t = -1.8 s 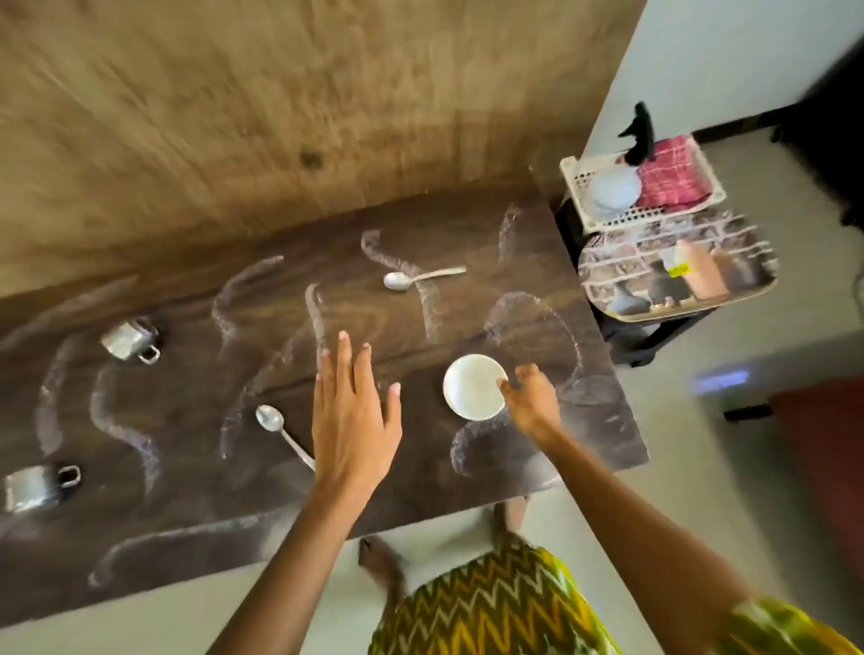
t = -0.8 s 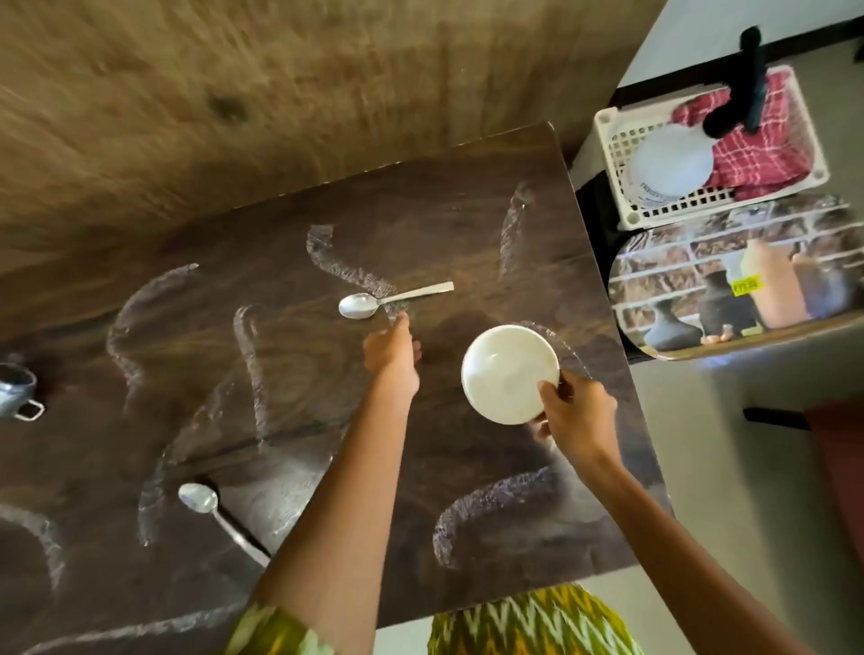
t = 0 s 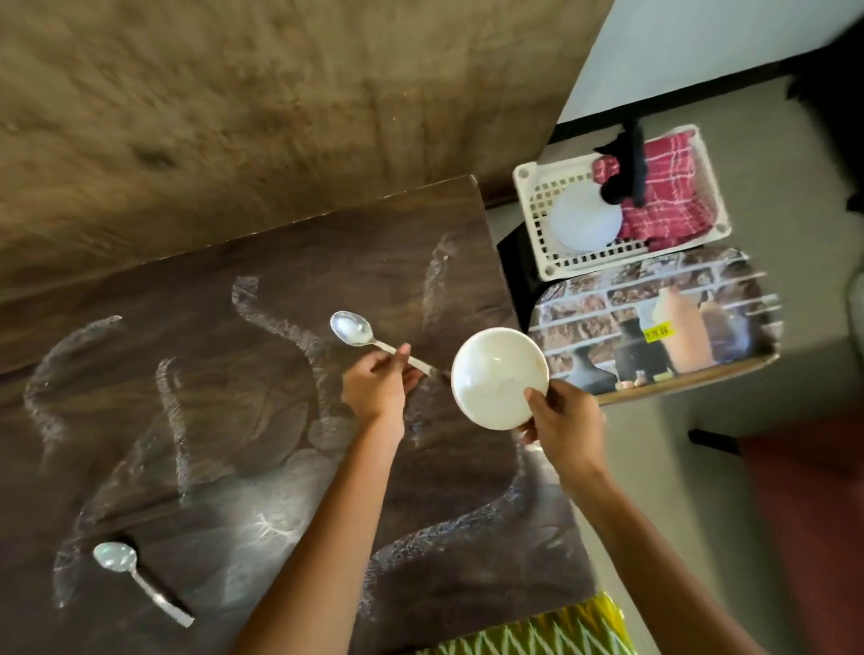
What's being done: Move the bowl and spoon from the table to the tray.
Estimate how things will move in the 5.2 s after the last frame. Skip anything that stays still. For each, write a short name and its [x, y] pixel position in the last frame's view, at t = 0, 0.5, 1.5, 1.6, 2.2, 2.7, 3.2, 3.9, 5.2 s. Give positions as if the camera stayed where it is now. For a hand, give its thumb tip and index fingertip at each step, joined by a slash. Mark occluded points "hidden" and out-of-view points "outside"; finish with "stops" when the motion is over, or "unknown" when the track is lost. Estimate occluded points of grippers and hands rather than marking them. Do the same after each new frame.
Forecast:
white bowl: [499, 378] [761, 309] [743, 292] stops
steel spoon: [385, 347] [539, 366] [656, 342] [657, 337] [674, 318] [681, 313] stops
steel spoon: [142, 582] [142, 582] [142, 582] [142, 582] [142, 582] [142, 582] [142, 582] [142, 582] [583, 431]
left hand: [405, 346]/[403, 356] [562, 375]/[549, 365] [665, 348]/[671, 345] [671, 347]/[669, 343] [642, 369]/[651, 366] [623, 384]/[631, 380] [477, 473]/[491, 471] outside/[185, 648] [382, 516]/[395, 505]
right hand: [532, 386]/[531, 385] [791, 327]/[780, 332] [689, 374]/[680, 372] [681, 385]/[672, 380] [696, 359]/[690, 353] [704, 362]/[692, 356] [573, 397]/[564, 385] [156, 599]/[184, 580] [590, 454]/[588, 458]

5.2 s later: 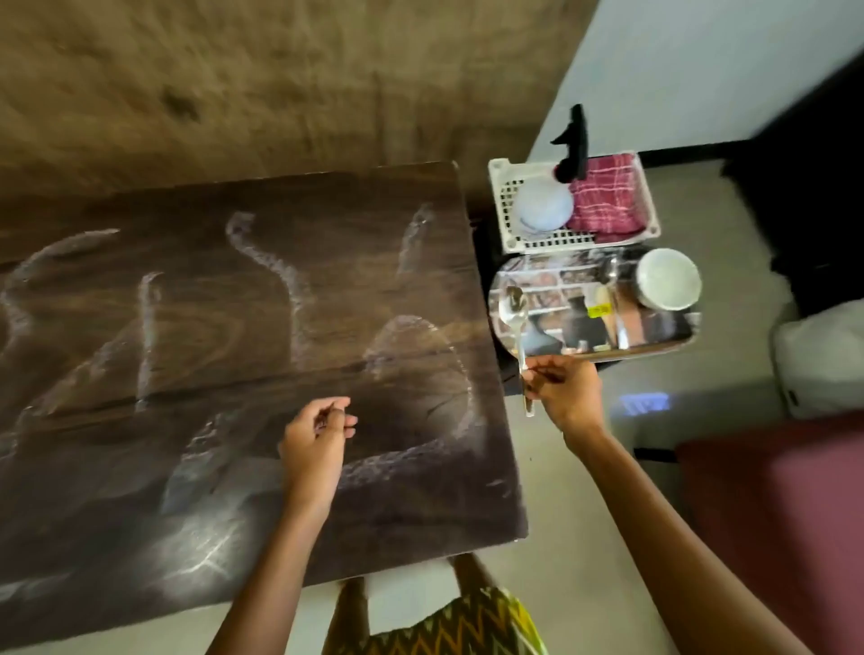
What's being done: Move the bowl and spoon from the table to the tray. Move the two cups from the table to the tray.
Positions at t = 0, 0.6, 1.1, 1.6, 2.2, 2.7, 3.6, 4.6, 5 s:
steel spoon: [520, 346] [589, 309] [592, 300] stops
small steel cup: outside outside outside outside outside outside outside outside [392, 482]
small steel cup: outside outside outside outside outside outside outside outside [36, 524]
left hand: [333, 408]/[347, 400] [442, 373]/[458, 369] [440, 365]/[458, 360] [301, 396]/[318, 396] outside outside outside outside [154, 545]/[29, 469]
right hand: [527, 379]/[524, 375] [600, 330]/[594, 325] [609, 326]/[600, 320] [501, 372]/[492, 364] outside outside outside outside [432, 492]/[438, 516]

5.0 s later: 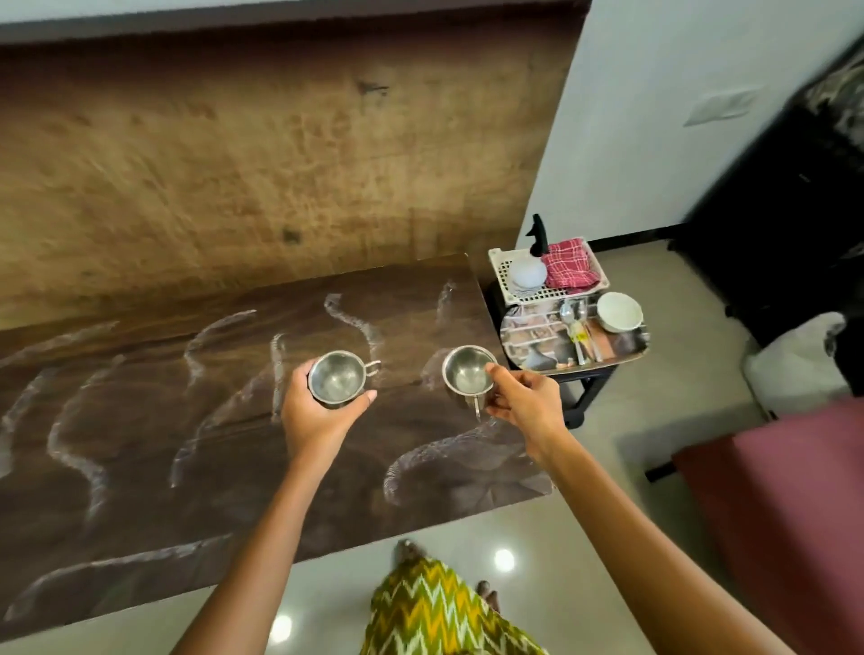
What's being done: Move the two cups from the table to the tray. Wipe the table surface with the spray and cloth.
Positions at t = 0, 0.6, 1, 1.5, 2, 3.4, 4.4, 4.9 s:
small steel cup: [468, 370] [544, 319] [545, 320] [535, 319] stops
small steel cup: [336, 378] [448, 293] [474, 310] [503, 319] [524, 322] [541, 344] stops
white spray bottle with black nozzle: [531, 263] [531, 263] [531, 263] [531, 263] [531, 263] [531, 263] [534, 258] [507, 273]
left hand: [375, 393]/[326, 363] [473, 306]/[441, 281] [498, 319]/[466, 300] [526, 327]/[495, 310] [546, 333]/[517, 311] [564, 289]/[523, 273] [544, 235]/[539, 226] [510, 251]/[513, 235]
right hand: [488, 365]/[491, 381] [553, 306]/[550, 314] [552, 307]/[544, 310] [540, 305]/[531, 304] [552, 314]/[542, 308] [577, 293]/[579, 282] [574, 272]/[553, 249] [569, 273]/[555, 245]

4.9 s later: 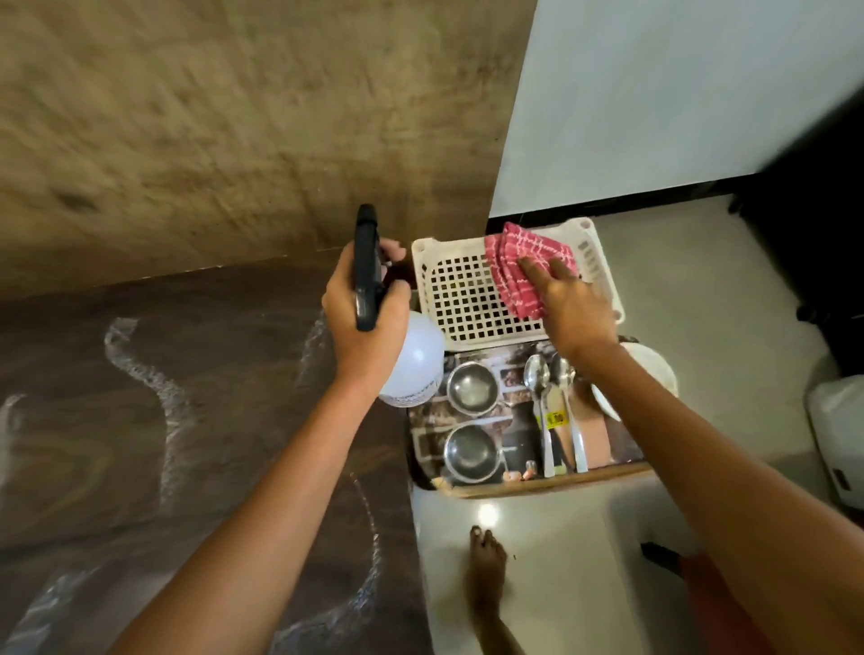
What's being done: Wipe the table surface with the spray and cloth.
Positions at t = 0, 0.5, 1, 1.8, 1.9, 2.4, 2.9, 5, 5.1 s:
white spray bottle with black nozzle: [396, 332] [191, 487] [160, 591] [80, 635] [79, 649] [88, 636] [87, 411] hidden [109, 358]
red checked cloth: [529, 267] [399, 338] [371, 395] [313, 437] [317, 445] [329, 459] [318, 378] hidden [322, 288]
left hand: [397, 289]/[402, 255] [193, 420]/[203, 394] [185, 480]/[186, 491] [113, 535]/[127, 526] [131, 551]/[147, 543] [139, 541]/[148, 543] [65, 369]/[52, 338] unknown
right hand: [546, 309]/[524, 251] [427, 397]/[400, 318] [391, 458]/[373, 379] [325, 516]/[314, 424] [330, 524]/[319, 433] [331, 533]/[326, 449] [332, 432]/[311, 357] unknown

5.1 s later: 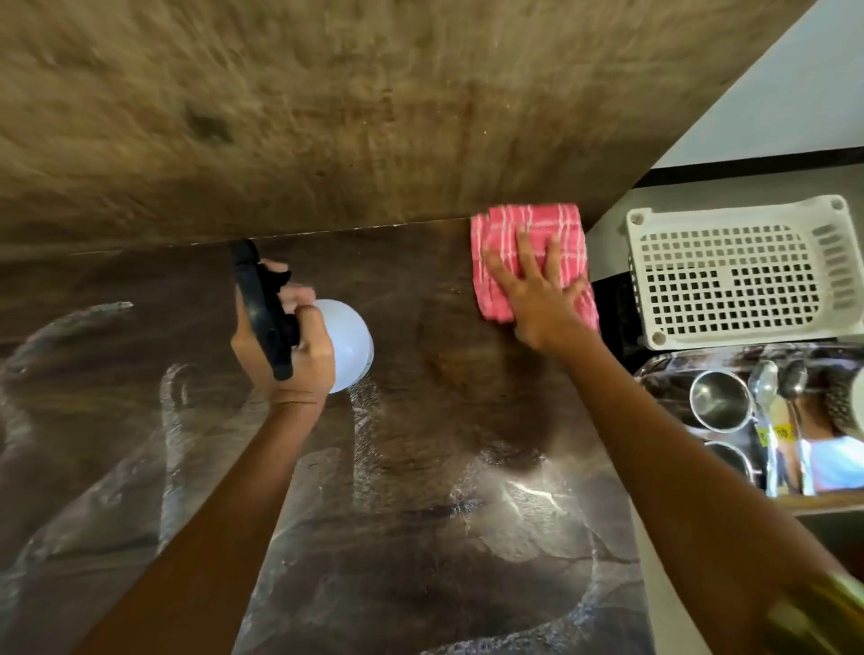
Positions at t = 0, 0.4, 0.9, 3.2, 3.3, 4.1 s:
white spray bottle with black nozzle: [315, 339] [255, 373] [246, 382] hidden hidden [189, 517]
red checked cloth: [531, 265] [482, 381] [384, 335] hidden [573, 440] [398, 506]
left hand: [291, 298]/[292, 277] [232, 331]/[224, 301] [224, 339]/[221, 306] unknown
right hand: [531, 315]/[492, 242] [502, 468]/[439, 391] [393, 381]/[338, 324] unknown

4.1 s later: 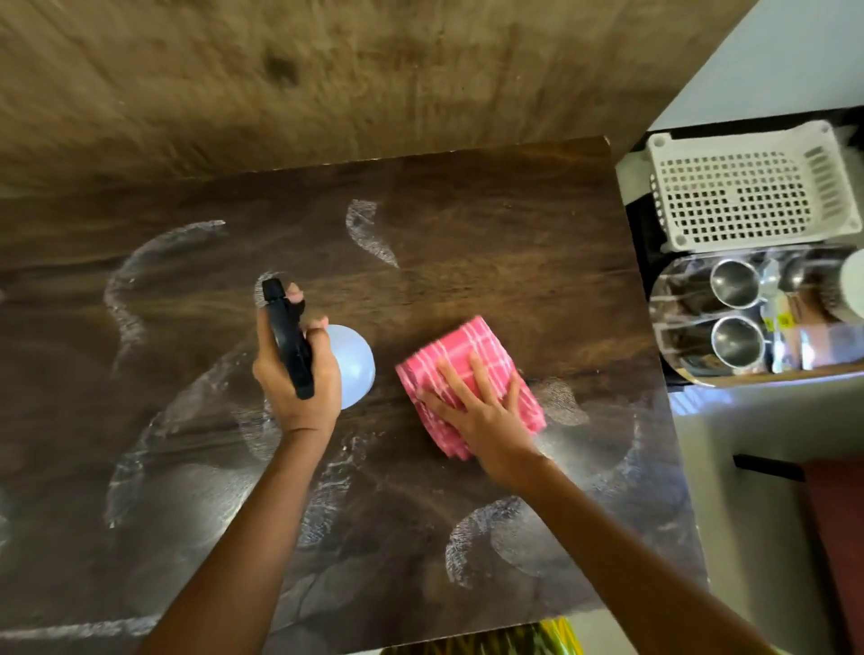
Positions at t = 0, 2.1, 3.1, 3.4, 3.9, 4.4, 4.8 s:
white spray bottle with black nozzle: [323, 359] [321, 360] [354, 424] [427, 550] outside outside outside
red checked cloth: [467, 386] [441, 212] [572, 405] [687, 532] [744, 597] [762, 613] [764, 621]
left hand: [311, 319]/[292, 291] [300, 330]/[290, 299] [356, 371]/[359, 334] [468, 483]/[488, 466] [564, 605]/[571, 610] [570, 650]/outside [546, 643]/[561, 641]
right hand: [470, 444]/[423, 383] [442, 258]/[398, 204] [584, 463]/[554, 384] [651, 582]/[700, 508] [732, 654]/[740, 572] outside/[757, 591] outside/[761, 597]

